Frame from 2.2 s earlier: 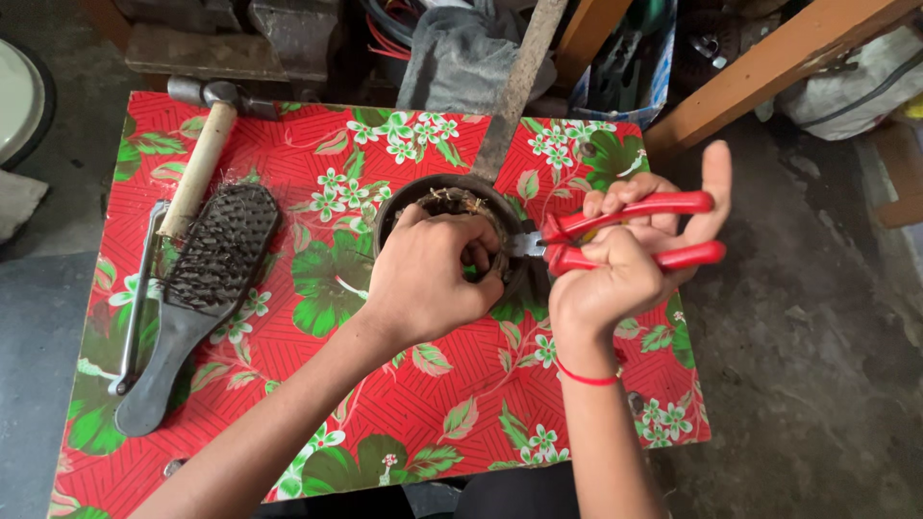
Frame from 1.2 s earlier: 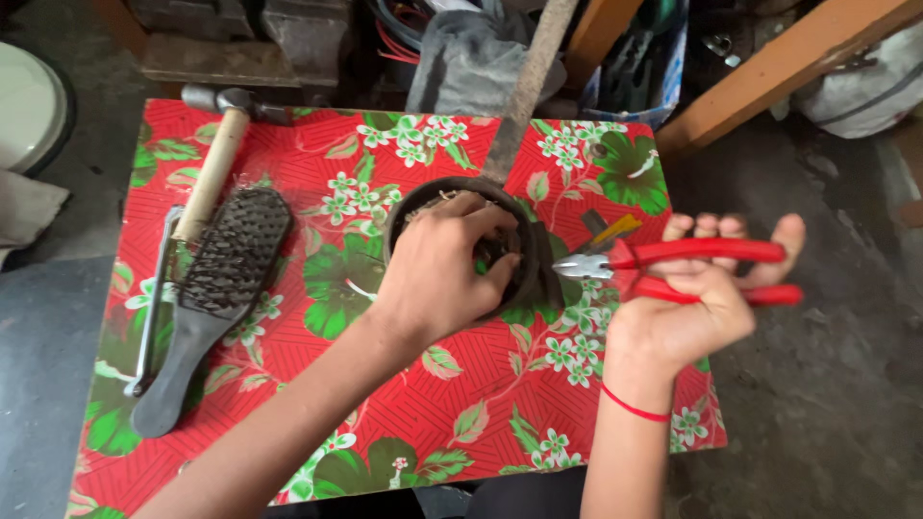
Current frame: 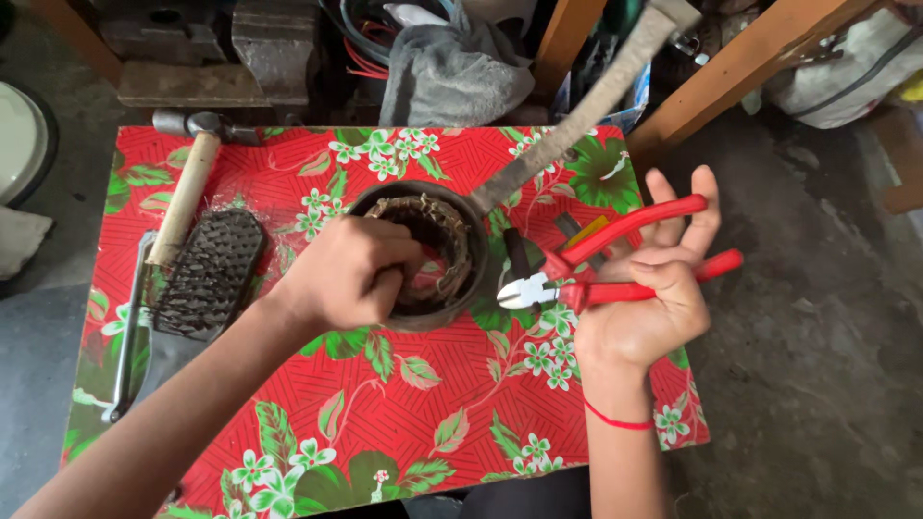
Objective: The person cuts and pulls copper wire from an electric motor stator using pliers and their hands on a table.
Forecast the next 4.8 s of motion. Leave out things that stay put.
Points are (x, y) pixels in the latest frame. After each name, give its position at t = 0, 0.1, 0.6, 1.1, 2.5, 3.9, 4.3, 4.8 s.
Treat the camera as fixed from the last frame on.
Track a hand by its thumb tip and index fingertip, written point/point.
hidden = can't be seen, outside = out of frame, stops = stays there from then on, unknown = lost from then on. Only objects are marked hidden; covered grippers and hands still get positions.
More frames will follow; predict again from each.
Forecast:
red-handled cutting pliers: (586, 272) (583, 277) (571, 246) (567, 266) (576, 255) (570, 254) (542, 247) (577, 271)
motor stator with long metal arm: (415, 254) (419, 256) (419, 249) (437, 266) (440, 264) (427, 266) stops
left hand: (393, 281)/(405, 275) (403, 260)/(412, 262) (433, 272)/(436, 275) (448, 297)/(447, 302) (461, 246)/(449, 241) (465, 299)/(475, 255) (461, 302)/(465, 283) (466, 307)/(471, 279)
right hand: (652, 264)/(706, 174) (656, 261)/(703, 180) (639, 228)/(698, 178) (622, 249)/(699, 199) (625, 237)/(689, 188) (621, 237)/(671, 182) (561, 230)/(598, 166) (626, 273)/(679, 211)

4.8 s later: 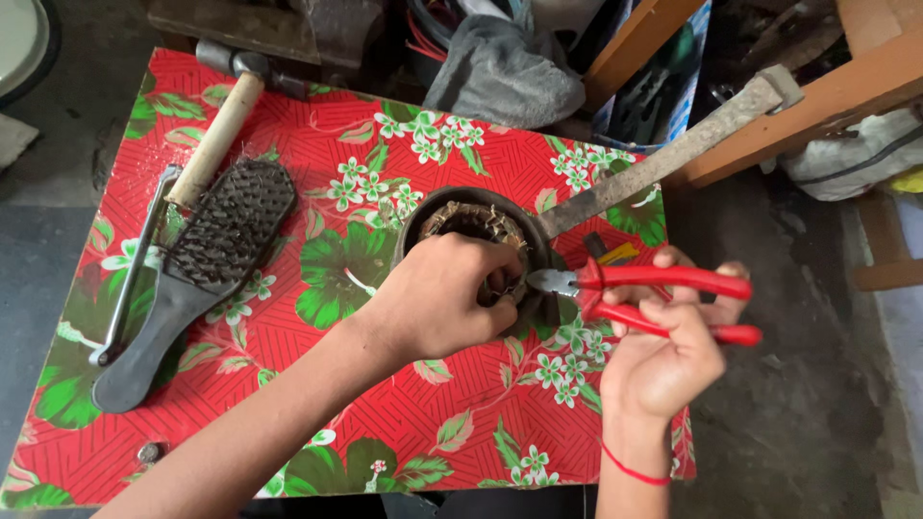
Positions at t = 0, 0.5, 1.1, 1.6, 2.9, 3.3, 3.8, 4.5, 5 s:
red-handled cutting pliers: (611, 293) (614, 298) (616, 292) (612, 295) (632, 315) (658, 333) (637, 328) (616, 291) (631, 290)
left hand: (506, 308)/(512, 282) (508, 310)/(512, 286) (507, 310)/(512, 287) (506, 310)/(509, 283) (518, 303)/(508, 285) (504, 297)/(501, 293) (514, 260)/(497, 266) (513, 269)/(510, 262) (512, 267)/(504, 262)
right hand: (663, 304)/(722, 256) (668, 320)/(707, 280) (664, 312)/(711, 253) (665, 311)/(711, 246) (688, 331)/(732, 300) (725, 354)/(758, 334) (700, 343)/(727, 318) (662, 307)/(772, 239) (655, 320)/(769, 247)

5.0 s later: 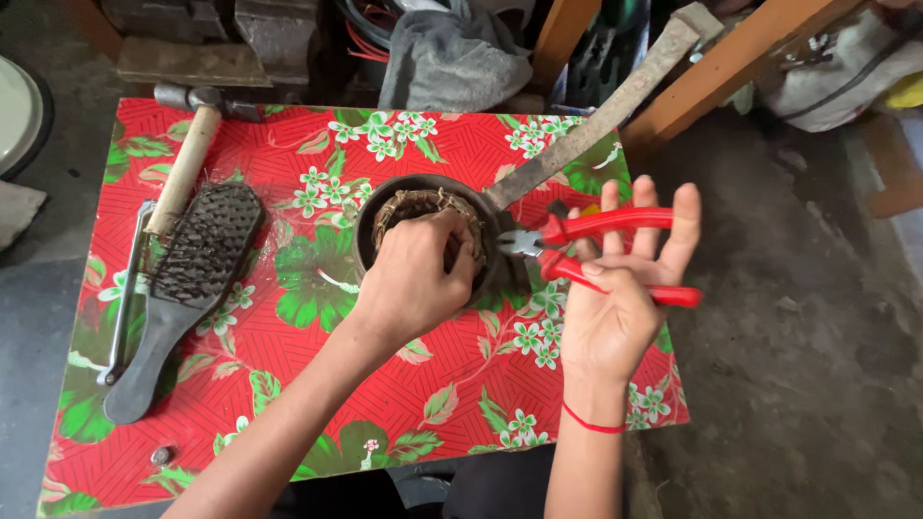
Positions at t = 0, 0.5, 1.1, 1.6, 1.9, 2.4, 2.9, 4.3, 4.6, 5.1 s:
red-handled cutting pliers: (575, 249) (555, 251) (559, 243) (582, 253) (566, 270) (573, 270) (589, 275) (552, 238) stops
motor stator with long metal arm: (427, 244) (428, 244) (426, 242) (426, 240) (425, 248) (425, 244) (421, 239) (416, 226) stops
left hand: (465, 247)/(459, 244) (465, 250)/(459, 248) (464, 252)/(460, 247) (469, 250)/(448, 247) (461, 239)/(451, 234) (460, 242)/(454, 242) (446, 258)/(441, 241) (457, 251)/(439, 248) stops
right hand: (599, 273)/(698, 185) (580, 264)/(653, 190) (596, 229)/(656, 198) (624, 250)/(681, 206) (619, 260)/(659, 217) (623, 259)/(665, 220) (662, 282)/(728, 228) (582, 244)/(681, 178) (588, 246)/(669, 206) (573, 248)/(661, 199)

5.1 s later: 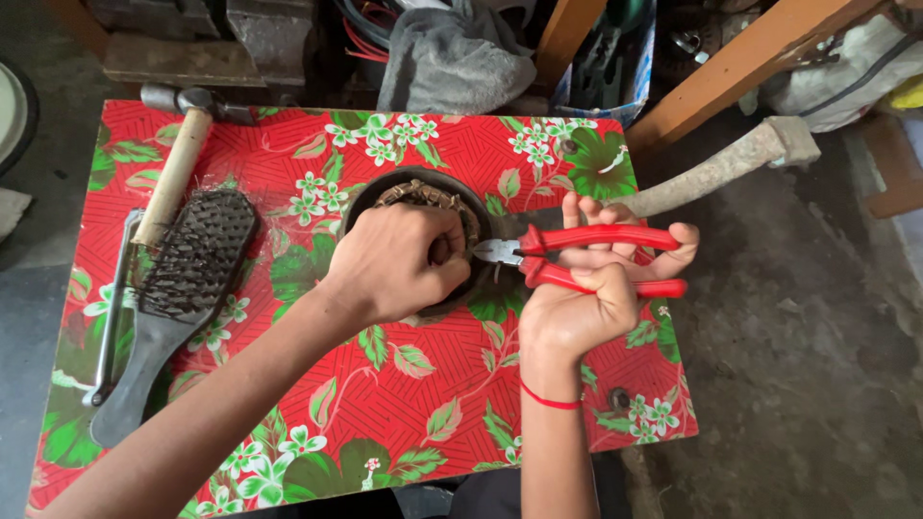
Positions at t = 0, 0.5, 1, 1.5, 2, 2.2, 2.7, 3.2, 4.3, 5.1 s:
right hand: (584, 263)/(676, 212) (608, 240)/(670, 230) (585, 264)/(692, 210) (588, 264)/(698, 181) (594, 262)/(700, 188) (591, 263)/(703, 186) (593, 261)/(703, 189) (582, 256)/(674, 208) (581, 253)/(688, 176) (587, 252)/(669, 192)

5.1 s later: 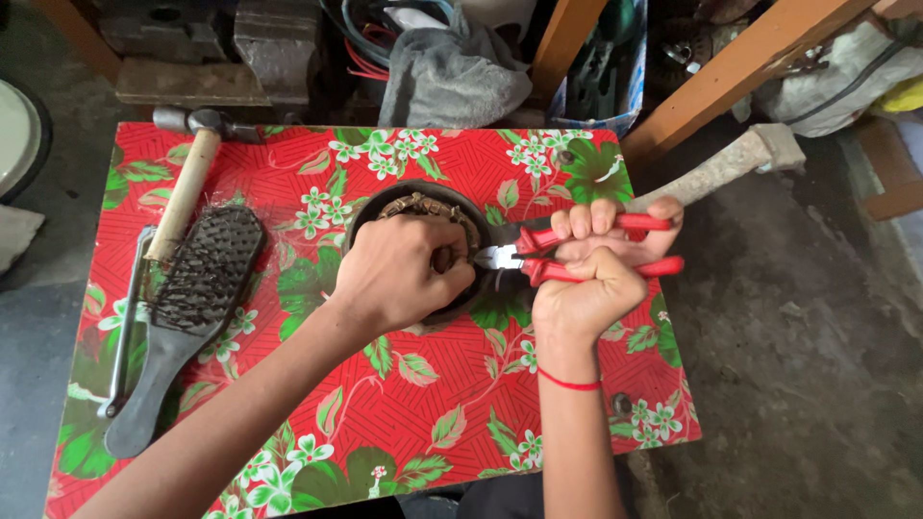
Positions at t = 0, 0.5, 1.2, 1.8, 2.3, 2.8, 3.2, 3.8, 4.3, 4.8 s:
red-handled cutting pliers: (554, 254) (554, 242) (543, 230) (539, 226) (546, 209) (555, 211) (555, 220) (557, 211) (552, 209) (550, 216)
motor stator with long metal arm: (418, 254) (418, 251) (417, 259) (414, 256) (415, 249) (428, 238) (424, 233) stops
left hand: (464, 268)/(450, 262) (462, 269)/(449, 260) (460, 267)/(447, 263) (458, 270)/(450, 262) (461, 261)/(450, 253) (445, 233)/(434, 229) (445, 225)/(441, 215) (468, 228)/(455, 222) (446, 220)/(455, 216) (447, 227)/(454, 222)
right hand: (581, 258)/(657, 200) (584, 224)/(641, 187) (550, 207)/(640, 106) (551, 203)/(615, 115) (576, 199)/(628, 119) (579, 197)/(676, 104) (582, 215)/(678, 128) (573, 211)/(669, 125) (557, 207)/(633, 145) (567, 208)/(633, 164)

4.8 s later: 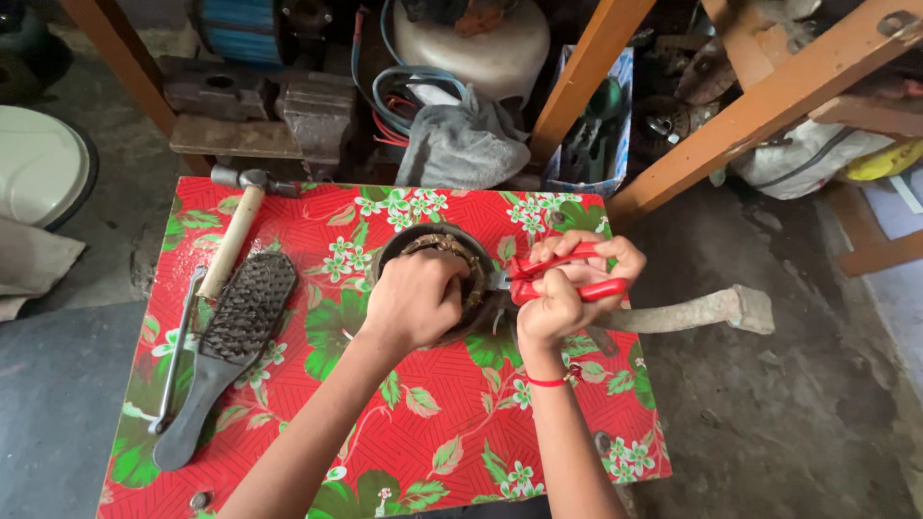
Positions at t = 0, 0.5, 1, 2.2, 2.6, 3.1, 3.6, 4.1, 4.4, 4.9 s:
left hand: (454, 283)/(460, 278) (453, 292)/(458, 279) (453, 293)/(456, 281) (463, 291)/(458, 282) (462, 290)/(453, 286) (463, 290)/(456, 285) (463, 291)/(454, 285) (471, 285)/(455, 285) stops
right hand: (552, 274)/(602, 243) (549, 279)/(608, 246) (531, 278)/(607, 203) (555, 268)/(603, 235) (559, 265)/(622, 226) (562, 270)/(628, 226) (542, 275)/(620, 197) (550, 259)/(629, 198) (542, 240)/(597, 188) (557, 238)/(589, 208)

